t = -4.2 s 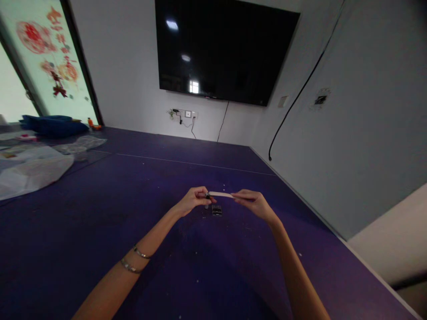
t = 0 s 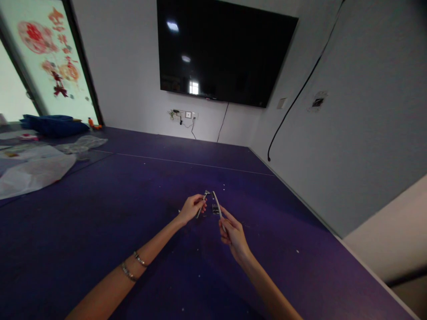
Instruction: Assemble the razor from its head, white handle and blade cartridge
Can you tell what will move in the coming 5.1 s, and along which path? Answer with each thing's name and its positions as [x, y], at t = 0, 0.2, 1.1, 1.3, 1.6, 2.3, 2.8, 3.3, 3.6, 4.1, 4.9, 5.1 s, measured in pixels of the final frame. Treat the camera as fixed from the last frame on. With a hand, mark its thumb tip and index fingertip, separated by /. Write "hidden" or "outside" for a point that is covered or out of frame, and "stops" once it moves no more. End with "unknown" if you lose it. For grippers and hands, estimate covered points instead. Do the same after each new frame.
white toothbrush-like brush: [220, 211] [218, 212] [217, 215] [218, 211] [219, 211] [218, 215] [217, 215] [215, 221] [230, 209] [240, 197] [229, 201] [227, 202]
white and black razor handle: [202, 204] [203, 205] [204, 203] [207, 207] [207, 206] [208, 208] [209, 209] [207, 208] [204, 202] [205, 204] stops
left hand: [207, 201]/[207, 201] [208, 202]/[208, 202] [209, 202]/[208, 201] [212, 205]/[210, 204] [213, 205]/[209, 204] [214, 207]/[209, 207] [215, 208]/[211, 208] [214, 208]/[210, 207] [208, 200]/[209, 201] [209, 200]/[212, 198] [212, 202]/[212, 208] [211, 201]/[212, 208]
right hand: [221, 217]/[220, 207] [220, 218]/[219, 208] [219, 221]/[219, 209] [218, 219]/[220, 208] [217, 220]/[219, 208] [216, 223]/[218, 211] [216, 222]/[219, 210] [214, 227]/[217, 214] [229, 214]/[227, 206] [242, 196]/[238, 210] [231, 199]/[232, 212] [230, 200]/[231, 213]

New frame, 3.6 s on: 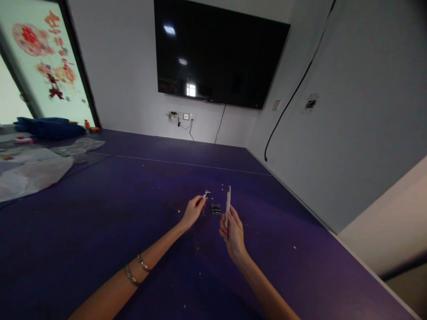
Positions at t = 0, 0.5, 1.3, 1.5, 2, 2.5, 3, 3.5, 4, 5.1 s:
white toothbrush-like brush: [228, 207] [238, 196] [227, 200] [226, 201] [224, 202] [223, 201] [224, 202] [227, 204] [227, 191] [227, 203]
white and black razor handle: [203, 202] [204, 204] [207, 205] [207, 204] [207, 208] [207, 209] [208, 209] [207, 206] [204, 199] [206, 204]
left hand: [207, 199]/[208, 200] [208, 199]/[211, 198] [211, 201]/[211, 207] [210, 201]/[211, 207] [209, 201]/[212, 209] [210, 201]/[211, 210] [210, 202]/[212, 211] [209, 200]/[210, 208] [207, 197]/[211, 198] [210, 202]/[215, 205]
right hand: [228, 212]/[225, 205] [241, 195]/[236, 208] [229, 198]/[231, 211] [228, 199]/[230, 212] [227, 199]/[228, 212] [227, 200]/[227, 212] [228, 200]/[227, 212] [231, 200]/[231, 212] [230, 195]/[229, 204] [232, 209]/[224, 203]

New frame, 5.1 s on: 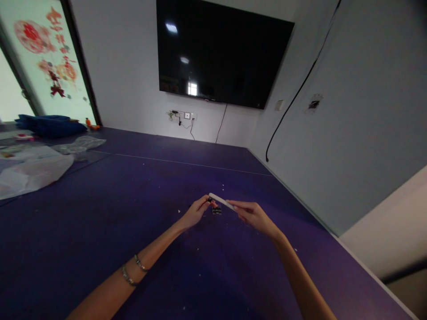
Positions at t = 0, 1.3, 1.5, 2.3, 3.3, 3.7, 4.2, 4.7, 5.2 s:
white toothbrush-like brush: [228, 204] [217, 216] [220, 211] [217, 213] [219, 211] [223, 211] [220, 216] [218, 215] [226, 207]
white and black razor handle: [207, 204] [208, 214] [209, 210] [208, 212] [209, 211] [209, 209] [209, 210] [207, 207] [206, 206]
right hand: [234, 210]/[225, 204] [219, 217]/[217, 223] [220, 216]/[218, 222] [218, 217]/[216, 222] [220, 218]/[217, 222] [222, 217]/[218, 220] [222, 219]/[218, 222] [219, 221]/[217, 224] [226, 214]/[222, 215]

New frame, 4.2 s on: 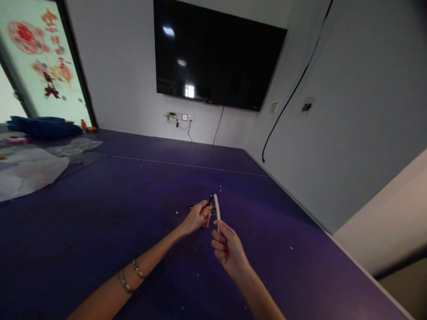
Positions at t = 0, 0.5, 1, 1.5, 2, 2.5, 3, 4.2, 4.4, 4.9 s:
white toothbrush-like brush: [218, 216] [217, 216] [224, 207] [221, 198] [217, 201] [219, 197] [221, 198] [222, 199] [219, 201] [221, 198]
white and black razor handle: [207, 211] [205, 208] [205, 207] [203, 216] [204, 218] stops
right hand: [220, 219]/[217, 222] [218, 221]/[215, 224] [224, 214]/[220, 215] [223, 198]/[223, 203] stops

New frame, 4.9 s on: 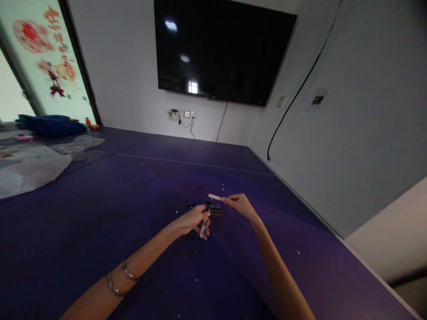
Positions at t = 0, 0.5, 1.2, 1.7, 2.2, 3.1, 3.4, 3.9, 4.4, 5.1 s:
white toothbrush-like brush: [221, 198] [227, 194] [222, 205] [225, 200] [234, 184] [208, 228] stops
white and black razor handle: [205, 220] [208, 212] [205, 210] [205, 207] [201, 203] [199, 199] [200, 201] [201, 204] stops
left hand: [211, 214]/[211, 215] [214, 210]/[215, 213] [211, 206]/[212, 209] [209, 204]/[209, 208] [206, 199]/[205, 200] [204, 196]/[203, 196] [205, 197]/[204, 197] [206, 199]/[206, 199] [207, 202]/[207, 202] [209, 203]/[208, 202]
right hand: [222, 199]/[224, 206] [230, 193]/[229, 201] [226, 202]/[228, 209] [228, 200]/[229, 208] [234, 189]/[230, 186] [210, 216]/[211, 219] [208, 216]/[211, 219] [219, 209]/[217, 205] [219, 210]/[216, 207] [223, 204]/[217, 203]

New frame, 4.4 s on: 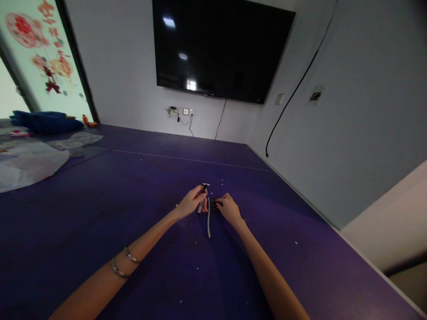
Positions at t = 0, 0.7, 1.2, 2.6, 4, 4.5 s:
razor blade cartridge: [215, 202] [218, 197] [216, 192] [210, 190] stops
left hand: [207, 194]/[207, 194] [209, 196]/[208, 195] [210, 198]/[206, 195] [214, 206]/[206, 203] stops
right hand: [218, 204]/[216, 201] [223, 198]/[217, 197] [224, 196]/[217, 192] [217, 192]/[211, 190] stops

